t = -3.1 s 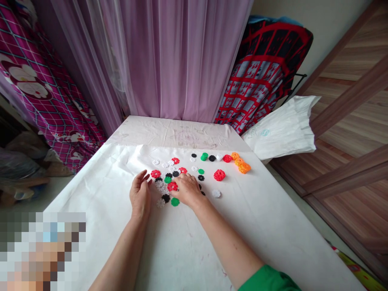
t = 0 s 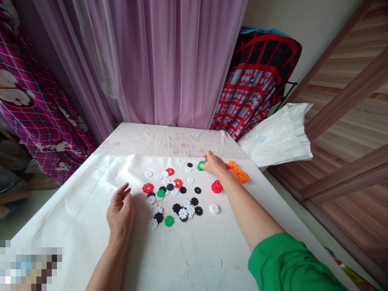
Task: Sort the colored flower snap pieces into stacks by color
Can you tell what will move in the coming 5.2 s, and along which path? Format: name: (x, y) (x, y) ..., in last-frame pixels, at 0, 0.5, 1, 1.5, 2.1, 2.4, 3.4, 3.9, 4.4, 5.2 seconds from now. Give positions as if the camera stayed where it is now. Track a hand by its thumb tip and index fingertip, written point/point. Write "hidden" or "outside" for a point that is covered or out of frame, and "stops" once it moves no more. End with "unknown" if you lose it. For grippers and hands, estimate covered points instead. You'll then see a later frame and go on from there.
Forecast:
green flower piece: (169, 221) (169, 221) (169, 222) (200, 167) (200, 165) (201, 165) hidden hidden hidden hidden
green flower piece: (161, 193) (161, 193) (161, 193) (161, 193) (161, 193) (161, 193) (203, 163) hidden hidden (201, 164)
small black flower piece: (190, 165) (190, 165) (190, 165) (190, 165) (190, 165) (190, 165) (190, 165) (190, 165) (197, 165) (209, 166)
right hand: (202, 165)/(203, 157) (206, 163)/(204, 160) (171, 227)/(167, 222) (201, 173)/(200, 167) (204, 164)/(204, 159) (179, 181)/(176, 182) (205, 163)/(205, 160) (194, 164)/(192, 164) (186, 167)/(185, 163) (212, 167)/(208, 163)

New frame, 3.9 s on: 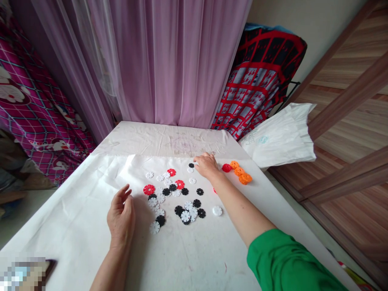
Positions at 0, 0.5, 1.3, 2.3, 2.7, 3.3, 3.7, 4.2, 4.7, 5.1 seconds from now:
small black flower piece: (191, 165) (199, 166) (211, 167) stops
pile of mixed flower pieces: (173, 200) (173, 200) (173, 200) (173, 200) (179, 199) (177, 199) (182, 204) (182, 203) (180, 202) (178, 204)
left hand: (130, 196)/(128, 187) (130, 196)/(127, 187) (131, 195)/(126, 186) (136, 194)/(134, 184) (168, 188)/(158, 177) (181, 171)/(176, 161) (198, 193)/(197, 178) (189, 214)/(183, 194) (169, 219)/(160, 198) (169, 223)/(159, 198)
right hand: (197, 165)/(194, 165) (188, 168)/(187, 163) (214, 168)/(210, 164) (236, 197)/(230, 195) (233, 206)/(227, 204) (232, 202)/(226, 201) (233, 201)/(227, 199) (232, 201)/(227, 200) (218, 216)/(215, 204) (210, 205)/(209, 197)

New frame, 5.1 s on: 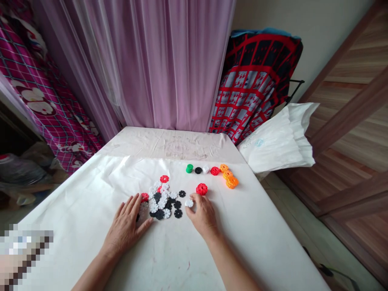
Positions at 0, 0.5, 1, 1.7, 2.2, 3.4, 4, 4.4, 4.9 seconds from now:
white flower piece: hidden hidden (167, 217) (171, 218) (192, 204) hidden hidden hidden hidden
white flower piece: hidden hidden hidden hidden (173, 193) (168, 198) (191, 202) stops
left hand: (148, 218)/(142, 194) (143, 219)/(153, 209) (134, 208)/(137, 198) (135, 202)/(137, 195) (131, 199)/(132, 192) (126, 196)/(129, 187) (129, 196)/(131, 188) stops
right hand: (191, 206)/(190, 198) (189, 209)/(185, 209) (169, 220)/(167, 216) (174, 222)/(172, 215) (195, 206)/(197, 201) (166, 204)/(162, 202) (194, 199)/(195, 201) (188, 206)/(192, 196) (189, 205)/(189, 198)

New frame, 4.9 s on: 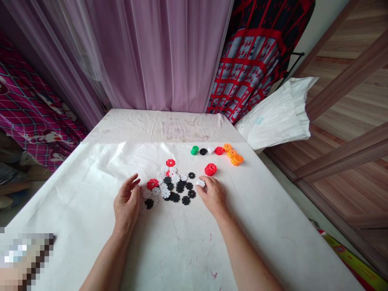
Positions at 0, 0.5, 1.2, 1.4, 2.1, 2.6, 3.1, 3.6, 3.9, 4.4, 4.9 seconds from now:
white flower piece: (166, 193) (166, 193) (168, 194) (193, 189) (201, 184) (199, 186) (199, 186) hidden hidden hidden hidden
white flower piece: hidden (142, 209) (142, 209) (142, 209) (142, 209) (143, 212) (161, 196) (203, 184) (202, 183) stops
left hand: (138, 185)/(136, 176) (118, 186)/(119, 177) (133, 184)/(129, 175) (120, 182)/(119, 176) stops
right hand: (199, 186)/(198, 179) (200, 184)/(200, 177) (169, 196)/(168, 192) (193, 191)/(195, 185) (203, 185)/(205, 180) (141, 217)/(137, 210) (161, 198)/(156, 199) (206, 180)/(206, 181) (207, 180)/(206, 180) (201, 187)/(198, 186) (156, 207)/(152, 203)

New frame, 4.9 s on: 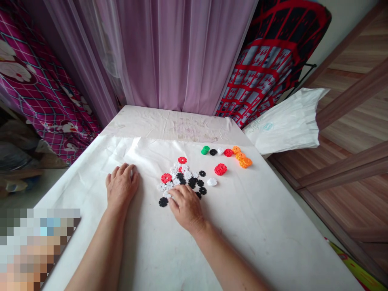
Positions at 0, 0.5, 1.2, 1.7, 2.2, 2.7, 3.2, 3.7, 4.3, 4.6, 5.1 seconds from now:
white flower piece: (167, 194) (170, 194) (212, 181) (212, 181) (212, 181) hidden hidden hidden hidden hidden hidden
white flower piece: hidden hidden (171, 184) (171, 184) (173, 184) (191, 182) (213, 181) stops
black flower piece: (163, 202) (163, 202) (163, 202) (157, 206) (171, 200) stops
right hand: (170, 199)/(166, 195) (170, 194)/(169, 190) (215, 181)/(213, 179) (151, 213)/(151, 204) (174, 188)/(173, 185) (191, 183)/(188, 179) (215, 181)/(214, 179) (224, 186)/(216, 186) (204, 183)/(197, 182) (163, 191)/(158, 183) (162, 194)/(159, 185)

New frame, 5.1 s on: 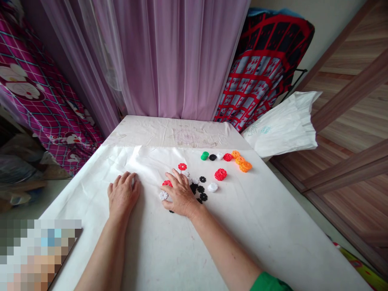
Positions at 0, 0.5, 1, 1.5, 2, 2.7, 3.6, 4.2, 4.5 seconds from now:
white flower piece: (163, 195) (174, 191) (216, 184) (213, 184) (212, 186) (212, 187) (212, 187) hidden hidden
white flower piece: hidden hidden (175, 189) (175, 189) (175, 189) hidden (175, 193) (213, 183) (212, 186)
left hand: (135, 180)/(135, 174) (141, 182)/(131, 173) (145, 179)/(139, 176) (143, 180)/(141, 175) stops
right hand: (163, 201)/(160, 192) (173, 194)/(173, 187) (215, 185)/(216, 180) (212, 187)/(213, 183) (211, 189)/(211, 183) (166, 197)/(165, 186) (174, 194)/(174, 191) (208, 185)/(212, 180) (213, 186)/(216, 179)

